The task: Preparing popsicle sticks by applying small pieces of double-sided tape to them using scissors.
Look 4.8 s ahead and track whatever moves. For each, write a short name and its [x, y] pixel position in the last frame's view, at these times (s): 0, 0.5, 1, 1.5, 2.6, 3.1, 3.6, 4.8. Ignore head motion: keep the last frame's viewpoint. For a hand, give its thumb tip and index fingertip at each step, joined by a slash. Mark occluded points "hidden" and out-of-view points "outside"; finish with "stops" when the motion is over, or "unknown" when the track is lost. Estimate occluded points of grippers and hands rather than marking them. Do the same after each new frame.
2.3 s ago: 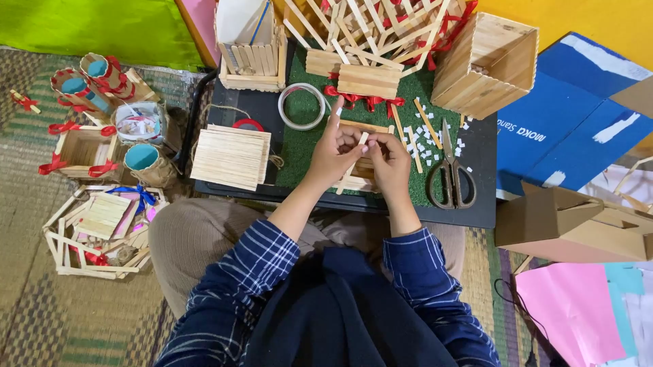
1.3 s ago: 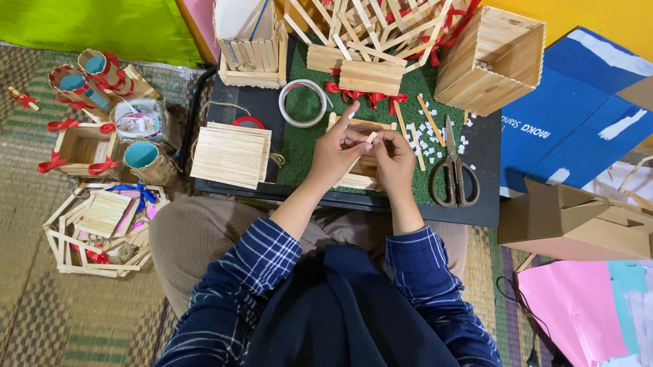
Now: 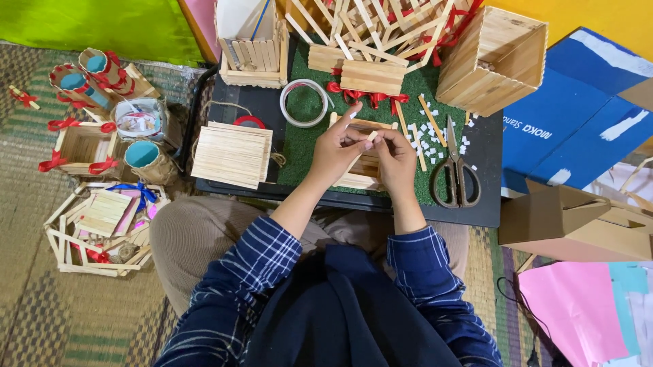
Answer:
small white tape piece: [353, 114] [352, 114] [353, 116] [353, 117] [357, 117] [358, 119] [365, 121] [342, 121]
left hand: [372, 146]/[359, 105] [373, 146]/[360, 104] [373, 147]/[362, 106] [372, 146]/[363, 107] [372, 147]/[365, 107] [371, 149]/[367, 111] [373, 153]/[374, 112] [372, 148]/[346, 106]
right hand: [376, 138]/[374, 138] [377, 137]/[374, 138] [375, 140]/[374, 140] [378, 140]/[373, 139] [383, 137]/[378, 136] [382, 139]/[376, 142] [389, 137]/[383, 139] [364, 171]/[369, 165]

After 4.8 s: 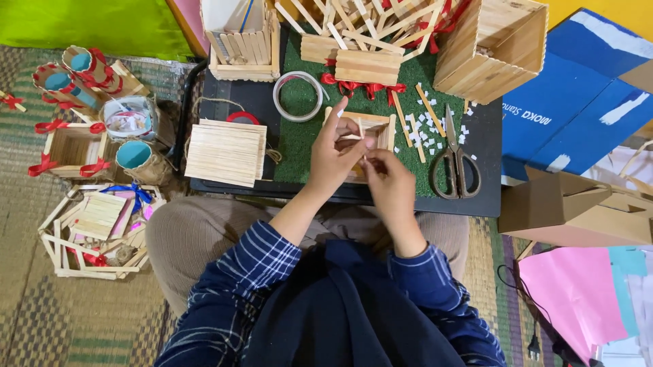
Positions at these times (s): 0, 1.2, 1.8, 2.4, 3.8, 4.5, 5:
wooden popsicle stick: [362, 146] [359, 141] [356, 169] [358, 172] [361, 172] stops
small white tape piece: [340, 113] [330, 103] hidden hidden hidden hidden [333, 130]
left hand: [371, 141]/[344, 98] [365, 142]/[336, 88] [323, 150]/[325, 111] [338, 174]/[357, 133] [339, 173]/[358, 129] [346, 172]/[348, 122] [341, 150]/[343, 119]
right hand: [363, 164]/[368, 158] [400, 150]/[399, 140] [380, 166]/[376, 169] [379, 177]/[378, 174] [364, 179]/[372, 186] [452, 148]/[451, 143] [432, 150]/[433, 150]

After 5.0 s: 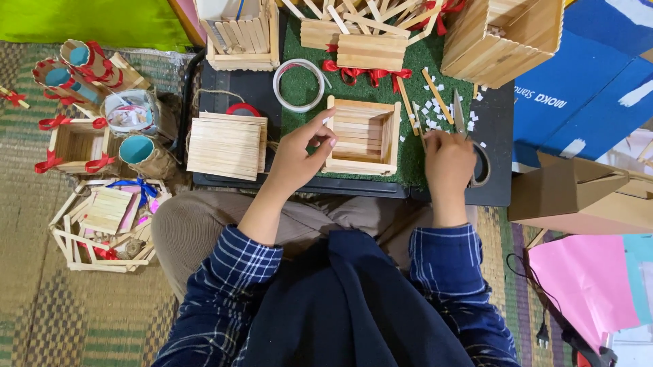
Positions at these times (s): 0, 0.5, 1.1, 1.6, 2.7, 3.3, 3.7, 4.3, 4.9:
wooden popsicle stick: [438, 97] [437, 84] [336, 149] [337, 164] [337, 175] [300, 155] [320, 155] [324, 162] [329, 170]
small white tape piece: [325, 120] [325, 118] [344, 112] hidden [374, 151] [384, 131] [396, 134] [380, 148] hidden
small white tape piece: hidden [319, 130] [341, 126] hidden hidden [303, 125] [321, 129] [322, 141] [331, 151]
left hand: [334, 141]/[335, 109] [325, 143]/[335, 106] [348, 139]/[352, 95] [354, 153]/[371, 114] [349, 158]/[386, 132] [321, 142]/[302, 86] [349, 150]/[317, 90] [354, 154]/[318, 102] [360, 164]/[328, 111]
right hand: [431, 137]/[433, 138] [450, 103]/[449, 104] [378, 134]/[372, 128] [368, 135]/[369, 134] [378, 151]/[381, 156] [387, 149]/[382, 137] [385, 150]/[401, 139] [383, 151]/[384, 154] [387, 152]/[392, 156]

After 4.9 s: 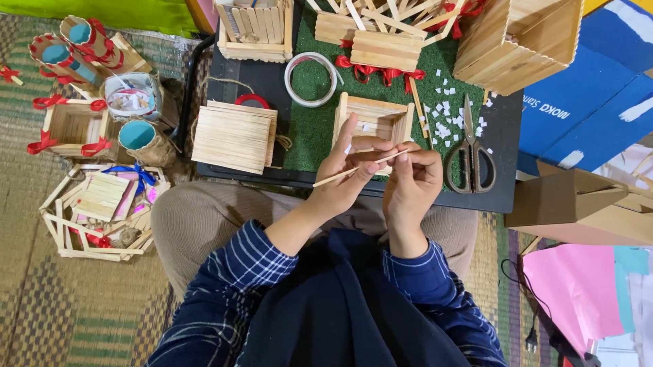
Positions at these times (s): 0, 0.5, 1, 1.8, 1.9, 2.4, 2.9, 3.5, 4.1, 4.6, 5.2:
wooden popsicle stick: [359, 168] [356, 163] [359, 171] [354, 155] [353, 149] [353, 150] [359, 149] [357, 150] [362, 161] [362, 168] [355, 156]
small white tape piece: [348, 149] [341, 144] [344, 140] [349, 133] [343, 126] [344, 127] [359, 133] [365, 142] [371, 150] [371, 161] [362, 150]
left hand: [377, 164]/[349, 108] [366, 154]/[340, 105] [376, 169]/[351, 117] [374, 149]/[354, 95] [370, 143]/[348, 88] [369, 144]/[350, 92] [375, 147]/[371, 108] [383, 158]/[389, 131] [379, 168]/[385, 145] [378, 181]/[386, 169] [368, 162]/[373, 156]
right hand: [403, 153]/[408, 157] [413, 161]/[411, 159] [406, 154]/[407, 160] [427, 144]/[423, 134] [437, 143]/[431, 139] [437, 131]/[439, 141] [433, 128]/[425, 125] [379, 131]/[377, 129] [386, 139]/[384, 137] [390, 156]/[388, 158] [380, 150]/[381, 146]

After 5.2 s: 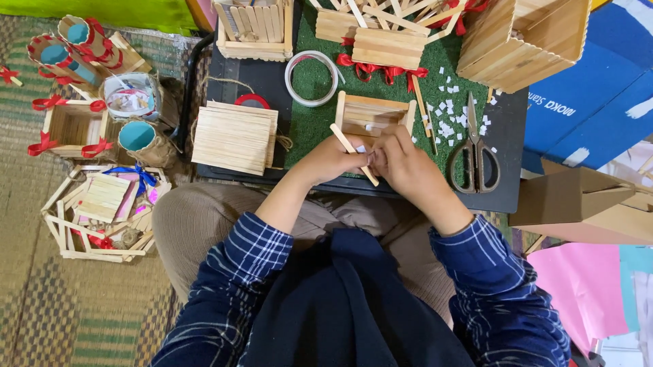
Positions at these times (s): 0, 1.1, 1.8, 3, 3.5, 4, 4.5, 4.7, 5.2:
small white tape piece: [361, 149] [368, 140] [366, 143] [364, 132] stops
left hand: [367, 161]/[372, 155] [374, 160]/[385, 128] [376, 156]/[384, 131] [376, 159]/[375, 110] [375, 161]/[377, 111] [375, 160]/[377, 111] [377, 165]/[378, 109] stops
right hand: [378, 150]/[380, 145] [411, 135]/[407, 134] [418, 106]/[401, 119] [463, 114]/[469, 94] [440, 120]/[481, 98] [446, 124]/[473, 109] [449, 131]/[447, 120] [420, 127]/[429, 112] [444, 133]/[458, 119]

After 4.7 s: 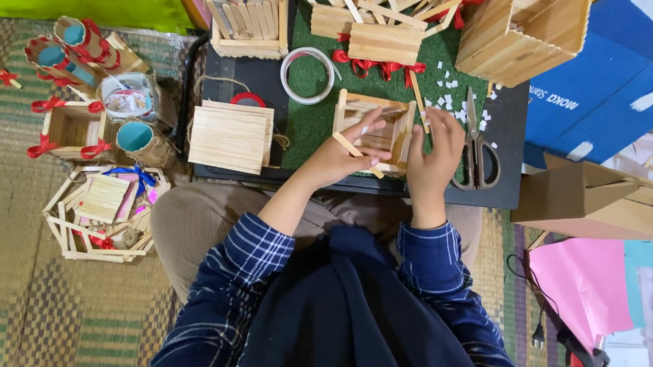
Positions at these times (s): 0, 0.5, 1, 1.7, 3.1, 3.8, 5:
wooden popsicle stick: [358, 155] [357, 155] [358, 155] [361, 159] [344, 147] [351, 143] [357, 170]
small white tape piece: [365, 129] [364, 130] [365, 130] [370, 133] [426, 124] [402, 142] hidden
left hand: [377, 162]/[380, 105] [377, 163]/[380, 106] [378, 163]/[380, 106] [381, 168]/[389, 105] [365, 138]/[358, 97] [367, 138]/[374, 124] [385, 163]/[390, 150]
right hand: [419, 123]/[428, 107] [445, 128]/[458, 113] [455, 133]/[456, 115] [406, 136]/[397, 129] [396, 152]/[427, 127] [408, 146]/[405, 145] [399, 149]/[417, 145]

